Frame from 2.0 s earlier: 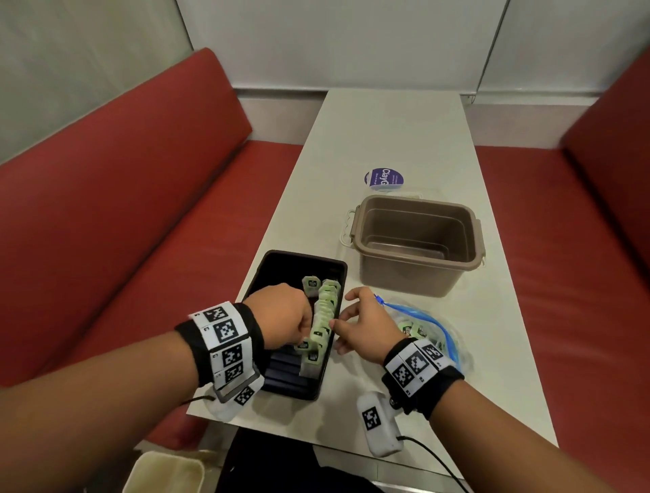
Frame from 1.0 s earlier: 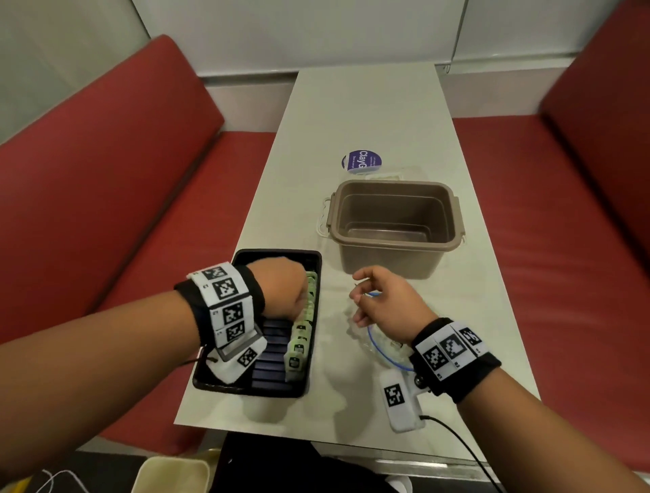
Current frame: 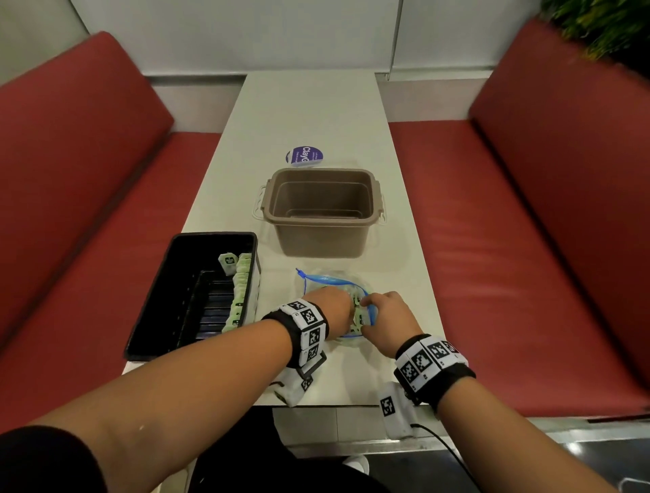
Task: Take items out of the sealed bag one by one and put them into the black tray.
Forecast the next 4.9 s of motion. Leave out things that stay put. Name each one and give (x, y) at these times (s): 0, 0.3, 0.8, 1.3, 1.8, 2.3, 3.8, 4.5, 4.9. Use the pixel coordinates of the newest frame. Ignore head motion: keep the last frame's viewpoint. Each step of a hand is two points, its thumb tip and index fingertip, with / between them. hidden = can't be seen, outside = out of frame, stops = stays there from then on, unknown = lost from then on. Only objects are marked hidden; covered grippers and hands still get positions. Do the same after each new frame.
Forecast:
clear zip bag with blue seal: (340, 300) (344, 316) (338, 315) (339, 313) (342, 312) (332, 314) (322, 263) stops
small green packet: hidden (349, 309) (350, 278) (351, 280) (353, 287) (338, 283) (258, 268) (251, 253) (240, 247)
left hand: (343, 317)/(338, 324) (344, 295)/(345, 304) (347, 266)/(347, 267) (318, 277)/(315, 282) (318, 281)/(320, 283) (323, 279)/(330, 265) (226, 328)/(219, 325) (243, 277)/(234, 267) (232, 262)/(229, 257)
right hand: (366, 328)/(362, 301) (357, 318)/(356, 293) (344, 287)/(351, 295) (352, 284)/(356, 298) (356, 291)/(364, 307) (337, 290)/(338, 293) (258, 269)/(254, 271) (252, 255)/(252, 254) (243, 249)/(242, 247)

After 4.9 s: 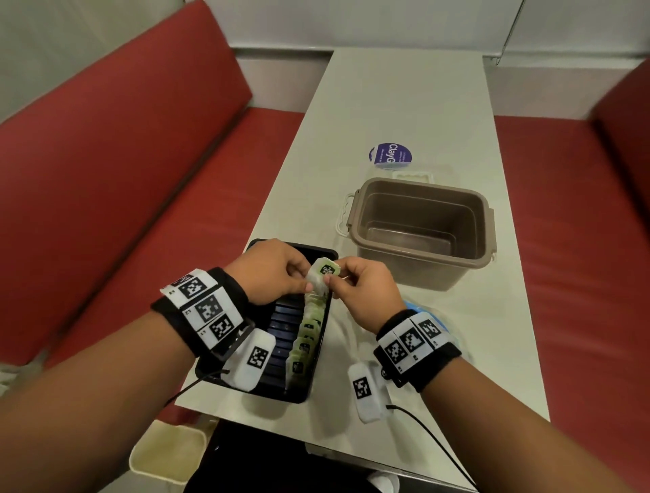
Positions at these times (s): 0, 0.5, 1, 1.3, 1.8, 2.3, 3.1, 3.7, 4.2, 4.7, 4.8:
clear zip bag with blue seal: (427, 315) (427, 315) (427, 315) (427, 315) (439, 357) (452, 359) (435, 377) stops
small green packet: (323, 271) (298, 279) (302, 277) (301, 276) (301, 276) (301, 276) (301, 276) (301, 276) (301, 276) hidden hidden
small green packet: hidden hidden hidden hidden hidden hidden (430, 299) (359, 277) (297, 287) stops
small green packet: hidden hidden hidden hidden hidden hidden (443, 330) (385, 286) (345, 286) (345, 279) (342, 278)
left hand: (313, 290)/(310, 283) (280, 289)/(273, 290) (297, 289)/(287, 292) (315, 277)/(314, 277) (428, 358)/(426, 364) (446, 366)/(435, 376) (425, 297)/(415, 299) (349, 290)/(345, 288) (283, 287)/(274, 287) (288, 283)/(281, 290) (287, 276)/(281, 283)
right hand: (326, 275)/(326, 273) (320, 303)/(338, 262) (322, 300)/(337, 262) (376, 291)/(369, 279) (461, 370)/(448, 371) (457, 375)/(456, 365) (429, 332)/(425, 318) (361, 283)/(361, 283) (321, 302)/(332, 283) (335, 278)/(340, 282) (344, 271)/(344, 280)

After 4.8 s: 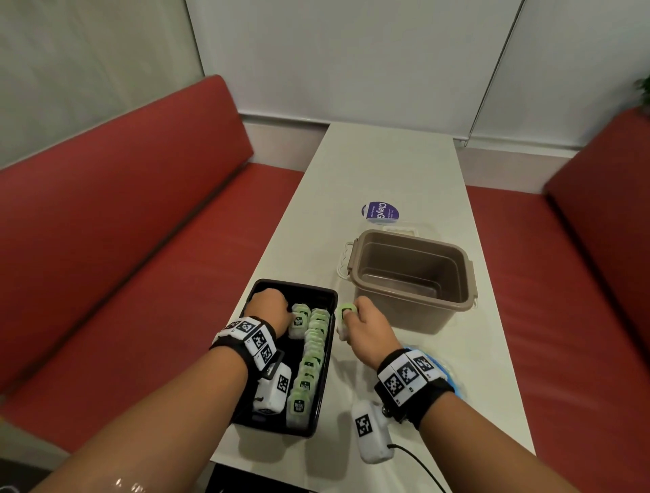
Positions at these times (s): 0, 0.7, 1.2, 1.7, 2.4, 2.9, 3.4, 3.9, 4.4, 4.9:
clear zip bag with blue seal: (439, 368) (439, 368) (439, 368) (439, 368) (411, 389) (427, 386) (426, 382) (430, 383) (417, 396) (417, 396)
small green packet: (345, 315) (330, 312) (298, 306) (299, 325) stops
small green packet: hidden hidden hidden hidden hidden hidden hidden hidden (463, 374) (419, 333)
left hand: (290, 314)/(283, 321) (332, 328)/(322, 325) (301, 315)/(286, 322) (288, 334)/(281, 336) (385, 332)/(384, 324) (435, 396)/(426, 405) (437, 400)/(429, 407) (442, 392)/(441, 394) (463, 362)/(463, 363) (418, 349)/(403, 343)
right hand: (346, 309)/(347, 317) (335, 310)/(328, 308) (325, 328)/(333, 312) (328, 342)/(337, 314) (419, 358)/(416, 350) (448, 415)/(449, 397) (454, 416)/(448, 397) (455, 414)/(448, 395) (450, 377)/(449, 384) (420, 338)/(411, 337)

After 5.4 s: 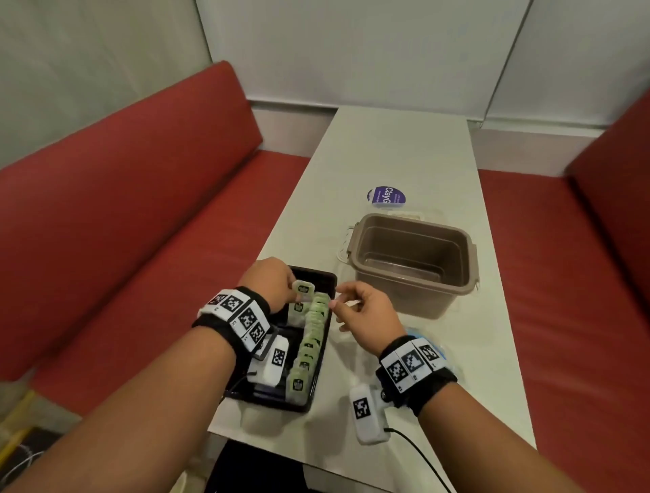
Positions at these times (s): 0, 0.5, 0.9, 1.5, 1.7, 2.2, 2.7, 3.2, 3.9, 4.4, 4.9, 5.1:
clear zip bag with blue seal: (427, 342) (427, 342) (427, 342) (418, 378) (418, 375) (415, 384) (422, 380) (420, 379) (411, 376) (389, 369) stops
small green packet: (303, 291) (298, 318) (297, 320) (297, 320) (297, 320) (297, 320) (297, 320) (297, 320) (297, 320) (297, 320) (297, 320) hidden
small green packet: hidden hidden hidden hidden hidden (426, 382) (455, 371) (457, 373) (455, 364) (418, 329) (359, 301) (346, 305)
small green packet: hidden hidden hidden hidden hidden hidden hidden hidden hidden (393, 315) (320, 287) (299, 309)
left hand: (308, 298)/(293, 296) (292, 328)/(280, 322) (298, 296)/(294, 293) (408, 365)/(403, 368) (408, 384)/(397, 373) (406, 364)/(414, 362) (410, 377)/(404, 375) (418, 377)/(411, 366) (419, 347)/(423, 346) (397, 321)/(394, 312) (322, 299)/(305, 299) (292, 314)/(283, 313)
right hand: (329, 302)/(334, 291) (325, 322)/(332, 300) (368, 323)/(351, 305) (437, 385)/(426, 385) (439, 395)/(425, 387) (425, 388)/(438, 398) (450, 374)/(454, 385) (451, 374)/(453, 386) (441, 370)/(458, 374) (388, 321)/(390, 333) (337, 301)/(341, 298) (324, 311)/(338, 298)

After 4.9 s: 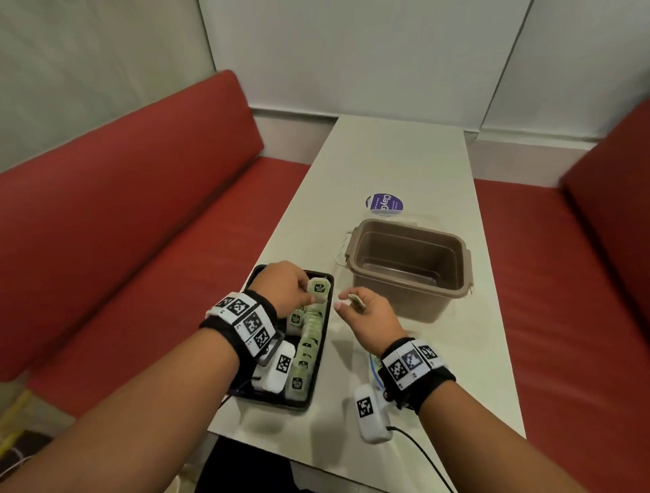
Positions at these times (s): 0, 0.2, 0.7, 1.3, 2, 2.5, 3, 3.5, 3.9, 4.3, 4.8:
clear zip bag with blue seal: (378, 368) (378, 368) (378, 368) (378, 368) (378, 368) (378, 368) (378, 368) (397, 371) (401, 384) (418, 397) (420, 391)
small green packet: (356, 302) (344, 307) (339, 313) (335, 285) (303, 294) (294, 328) (297, 329) (295, 331) stops
small green packet: (319, 289) (298, 310) (298, 324) (293, 323) (293, 323) hidden hidden hidden hidden hidden hidden
left hand: (321, 300)/(304, 300) (291, 316)/(282, 314) (291, 334)/(279, 324) (313, 313)/(313, 293) (298, 312)/(287, 309) (279, 326)/(275, 319) (291, 344)/(277, 326) (374, 326)/(368, 320) (395, 356)/(396, 331) (409, 348)/(428, 350) (403, 352)/(423, 344)
right hand: (335, 302)/(339, 299) (322, 312)/(336, 300) (318, 319)/(332, 303) (327, 287)/(329, 289) (322, 299)/(326, 290) (323, 329)/(331, 301) (325, 326)/(332, 300) (405, 341)/(403, 335) (430, 371)/(415, 361) (448, 384)/(436, 357) (459, 380)/(446, 358)

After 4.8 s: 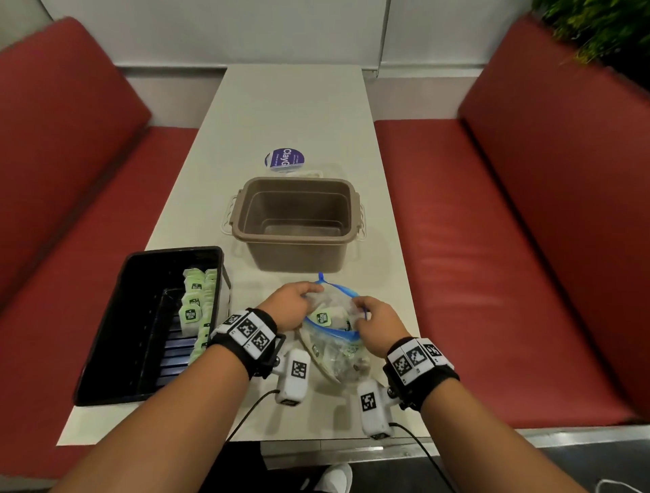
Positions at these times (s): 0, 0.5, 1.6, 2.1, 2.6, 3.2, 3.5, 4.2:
clear zip bag with blue seal: (335, 337) (334, 346) (331, 345) (325, 345) (314, 339) (296, 337) (296, 347) (296, 347)
small green packet: (322, 317) (322, 317) (327, 315) (304, 288) (215, 260) (190, 316) (195, 322) hidden
small green packet: hidden hidden hidden hidden hidden (296, 296) (275, 303) (210, 286)
left hand: (308, 307)/(326, 294) (305, 331)/(313, 308) (335, 332)/(326, 295) (309, 288)/(312, 287) (205, 255)/(213, 253) (179, 306)/(178, 299) (200, 318)/(190, 305) (198, 283)/(200, 278)
right hand: (362, 319)/(351, 302) (346, 328)/(349, 317) (340, 351)/(355, 314) (342, 320)/(339, 300) (320, 317)/(315, 316) (308, 286)/(299, 279) (292, 303)/(280, 305) (214, 286)/(222, 288)

